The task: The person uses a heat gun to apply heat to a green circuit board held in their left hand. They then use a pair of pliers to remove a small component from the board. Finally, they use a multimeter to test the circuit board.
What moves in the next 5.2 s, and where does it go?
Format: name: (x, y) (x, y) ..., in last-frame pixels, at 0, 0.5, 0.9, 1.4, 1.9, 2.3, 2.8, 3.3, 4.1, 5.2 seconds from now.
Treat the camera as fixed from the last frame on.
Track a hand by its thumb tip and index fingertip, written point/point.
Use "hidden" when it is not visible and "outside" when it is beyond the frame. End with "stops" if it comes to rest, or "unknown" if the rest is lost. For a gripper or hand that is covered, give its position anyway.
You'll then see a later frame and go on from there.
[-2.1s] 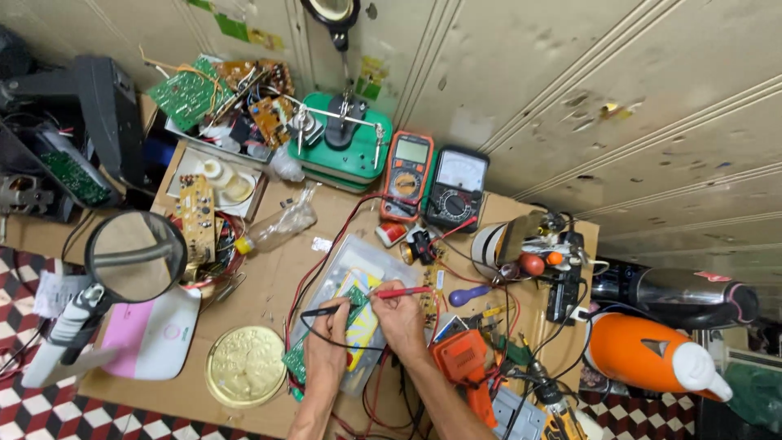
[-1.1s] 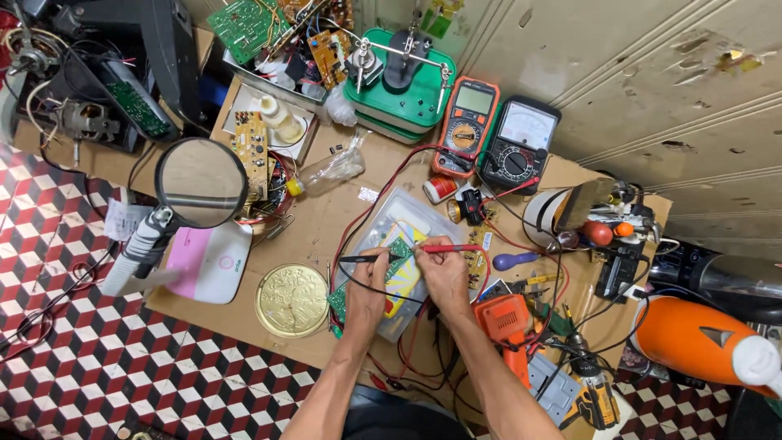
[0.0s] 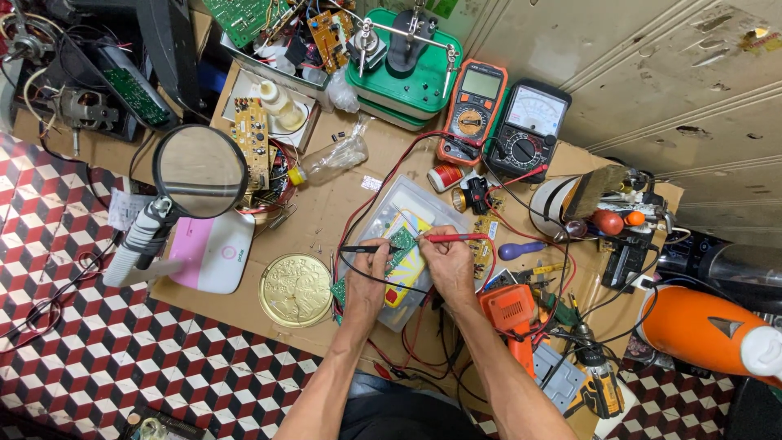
long green circuit board with tan component side: (396, 246) (395, 246) (398, 244) (397, 241) (374, 270) (399, 254) (392, 366) (363, 363) (346, 348) (401, 250)
red multimeter probe with lead: (453, 237) (453, 237) (453, 236) (462, 231) (446, 281) stops
black multimeter probe with lead: (362, 249) (360, 249) (363, 245) (367, 245) (437, 307) stops
piece of solder wire: (411, 225) (410, 227) (412, 221) (415, 217) (440, 267) (462, 311) (446, 335) (439, 360) (370, 386) (421, 223)
left hand: (384, 246)/(388, 244) (383, 246)/(388, 245) (386, 245)/(389, 242) (390, 244)/(390, 240) (427, 286)/(425, 262) (404, 276)/(389, 238) (402, 367)/(393, 305) (349, 343)/(371, 308) (352, 324)/(372, 304) (387, 264)/(396, 250)
right hand: (421, 240)/(424, 238) (419, 240)/(424, 240) (422, 238)/(426, 237) (429, 235)/(432, 231) (489, 295)/(486, 283) (485, 314)/(475, 302) (469, 334)/(453, 321) (453, 373)/(438, 358) (399, 396)/(390, 383) (438, 256)/(458, 239)

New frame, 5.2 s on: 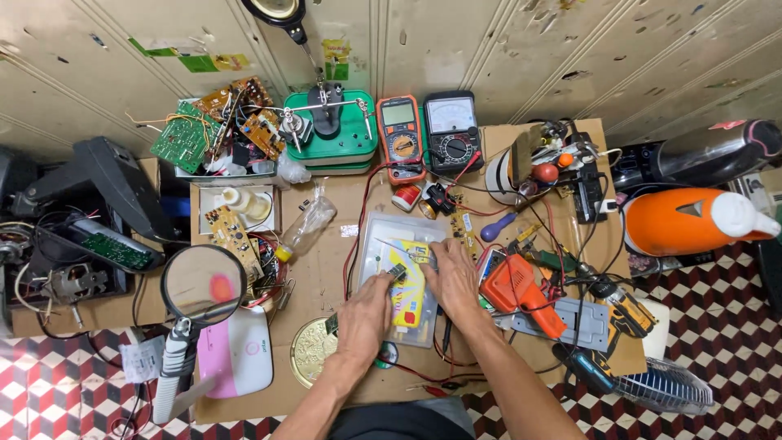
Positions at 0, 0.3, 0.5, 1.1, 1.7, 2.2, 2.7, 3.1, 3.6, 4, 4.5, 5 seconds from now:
long green circuit board with tan component side: (391, 276) (371, 284) (370, 283) (397, 281) (399, 279) (401, 275) (394, 279) (393, 282) (391, 283) (378, 284) (378, 284) (376, 292)
orange soldering gun: (516, 287) (516, 287) (516, 287) (518, 282) (521, 286) (521, 286) (509, 277) (584, 329) (555, 288) (555, 279) (552, 279) (547, 313)
piece of solder wire: (397, 247) (399, 247) (440, 264) (355, 288) (363, 255) (369, 260) (365, 258) (377, 264) (367, 276) (361, 297) (371, 288) (357, 289)
red test probe with long looping lead: hidden hidden hidden (482, 275) (489, 272) (558, 230) (535, 242) stops
left hand: (384, 293)/(385, 278) (396, 293)/(401, 272) (394, 296)/(397, 275) (383, 294)/(388, 281) (379, 274)/(379, 272) (387, 276)/(386, 284) (387, 272)/(384, 270) (393, 276)/(389, 277) (389, 282)/(384, 280) (381, 298)/(379, 297) (391, 289)/(389, 287) (373, 288)/(370, 285)
right hand: (424, 267)/(433, 245) (421, 265)/(431, 261) (447, 271)/(450, 273) (540, 323)/(548, 308) (606, 276)/(602, 276) (688, 261)/(685, 260) (522, 302)/(535, 269) (544, 337)/(540, 319) (528, 305)/(530, 324) (531, 298)/(531, 311) (528, 299)/(534, 320) (518, 336)/(516, 326)

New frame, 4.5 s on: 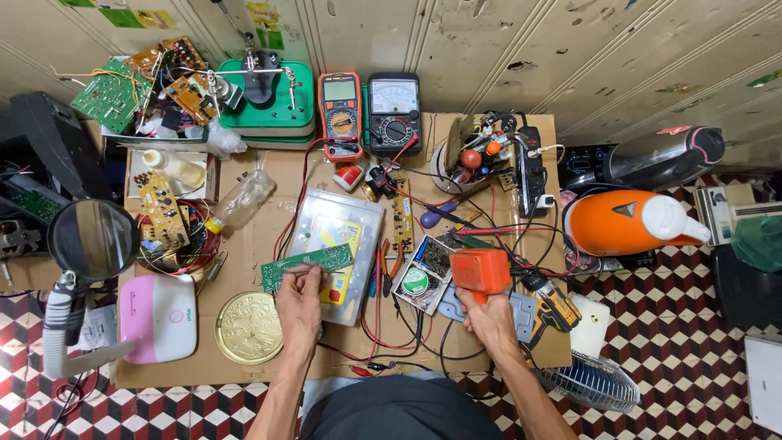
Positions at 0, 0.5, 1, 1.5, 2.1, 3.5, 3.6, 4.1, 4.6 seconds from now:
orange soldering gun: (480, 271) (460, 302) (409, 300) (405, 305) (408, 305) (395, 302) stops
piece of solder wire: (297, 268) (283, 268) (288, 269) (286, 268) (294, 274) (292, 283) stops
left hand: (316, 270)/(317, 268) (298, 268)/(299, 265) (298, 274)/(299, 270) (300, 271)/(295, 268) (314, 278)/(308, 275) (313, 283)/(308, 281) stops
right hand: (458, 290)/(463, 311) (433, 323)/(435, 314) (391, 323)/(396, 321) (387, 328)/(392, 325) (391, 328)/(396, 327) (381, 326)/(386, 321) stops

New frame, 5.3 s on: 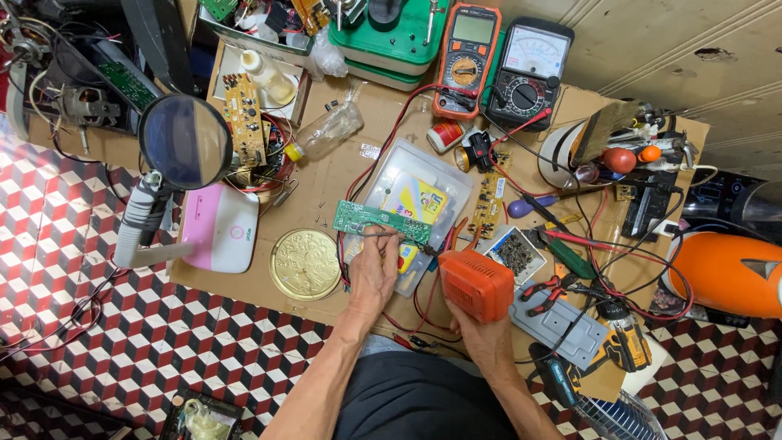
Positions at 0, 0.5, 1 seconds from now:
piece of solder wire: (378, 230) (378, 230) (408, 243)
left hand: (396, 239)/(389, 233) (394, 239)/(388, 233) (406, 248)/(406, 238)

